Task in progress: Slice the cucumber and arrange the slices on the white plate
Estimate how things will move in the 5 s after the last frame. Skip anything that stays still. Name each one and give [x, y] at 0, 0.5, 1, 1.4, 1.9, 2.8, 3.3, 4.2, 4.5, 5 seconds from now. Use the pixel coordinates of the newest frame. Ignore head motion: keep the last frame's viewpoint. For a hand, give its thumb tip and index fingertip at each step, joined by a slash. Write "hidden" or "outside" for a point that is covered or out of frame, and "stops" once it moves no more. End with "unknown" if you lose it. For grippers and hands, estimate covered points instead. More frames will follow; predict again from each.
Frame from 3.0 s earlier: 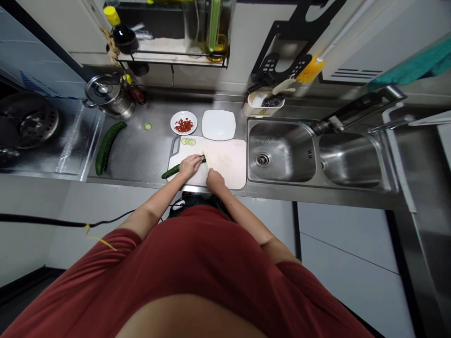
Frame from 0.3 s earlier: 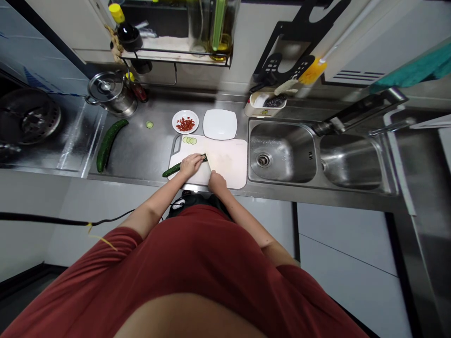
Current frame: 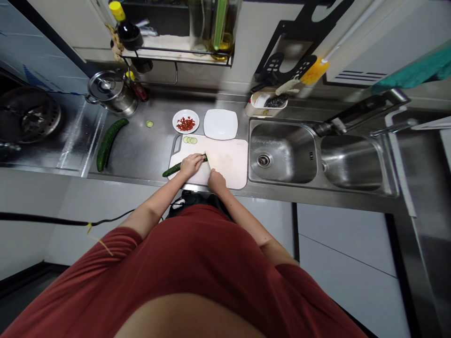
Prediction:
kitchen knife with black handle: [210, 167] [209, 163] [210, 167] [207, 162] [210, 167] [224, 171] [224, 170] [231, 170] stops
round cucumber slice: hidden hidden hidden hidden hidden hidden [209, 158] [198, 143] stops
left hand: [203, 160]/[205, 158] [203, 160]/[205, 158] [203, 161]/[205, 158] [202, 161]/[205, 158] [202, 161]/[205, 158] [202, 161]/[202, 154] [202, 157]/[203, 152] [195, 143]/[195, 141] [193, 141]/[195, 137] [194, 141]/[194, 141]
right hand: [213, 178]/[211, 175] [211, 172]/[209, 169] [213, 178]/[211, 175] [210, 172]/[209, 169] [213, 178]/[211, 175] [227, 175]/[224, 165] [228, 174]/[225, 164] [235, 175]/[232, 165] stops

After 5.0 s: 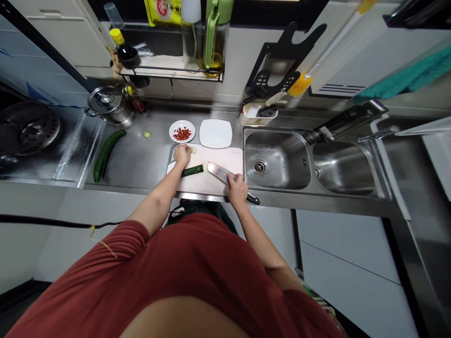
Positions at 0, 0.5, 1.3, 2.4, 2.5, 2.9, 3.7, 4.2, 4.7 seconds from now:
kitchen knife with black handle: [228, 178] [229, 172] [208, 173] [204, 172] stops
left hand: [190, 150]/[190, 150] [171, 147]/[171, 146] [201, 171]/[202, 167] [199, 167]/[201, 167] stops
right hand: [231, 184]/[228, 174] [229, 178]/[229, 173] [209, 180]/[208, 179] [206, 182]/[204, 179] stops

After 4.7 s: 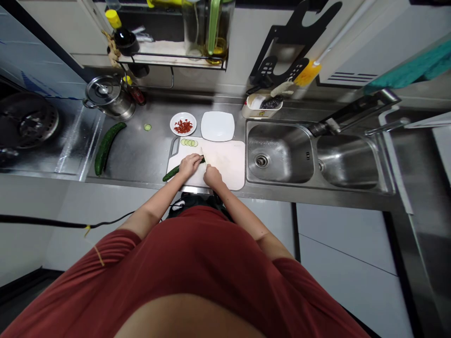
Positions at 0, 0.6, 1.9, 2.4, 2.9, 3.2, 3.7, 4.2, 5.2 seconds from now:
kitchen knife with black handle: [206, 162] [206, 164] [207, 166] [207, 166] [207, 166] [207, 166] [206, 166] [219, 170] [222, 170]
right hand: [208, 174]/[207, 170] [209, 175]/[207, 172] [211, 178]/[208, 175] [210, 177]/[208, 173] [210, 176]/[207, 173] [210, 176]/[208, 173] [209, 177]/[207, 173] [221, 176]/[218, 167] [225, 177]/[222, 167]

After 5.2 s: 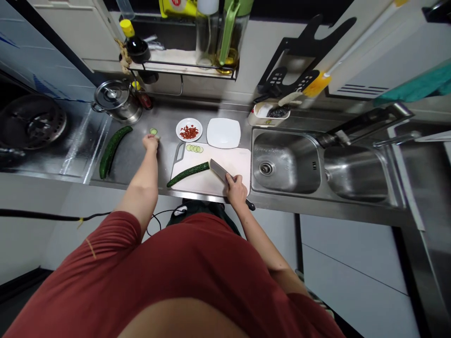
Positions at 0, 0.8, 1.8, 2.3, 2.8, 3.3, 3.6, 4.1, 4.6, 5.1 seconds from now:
kitchen knife with black handle: [227, 177] [226, 174] [212, 174] stops
right hand: [230, 185]/[227, 175] [227, 181]/[227, 175] [214, 182]/[213, 180] stops

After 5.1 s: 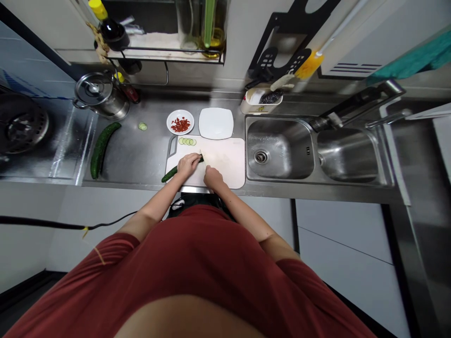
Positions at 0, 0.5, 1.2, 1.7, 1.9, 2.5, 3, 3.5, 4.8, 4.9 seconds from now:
kitchen knife with black handle: [205, 164] [204, 163] [205, 163] [205, 165] [205, 165] [205, 165] [203, 161] [205, 165] [210, 173] [212, 173]
right hand: [208, 175]/[206, 172] [207, 174]/[206, 171] [208, 173]/[206, 170] [209, 176]/[207, 173] [209, 175]/[206, 172] [209, 177]/[206, 173] [206, 171]/[204, 167] [208, 176]/[206, 172] [214, 181]/[212, 177] [217, 181]/[215, 176]

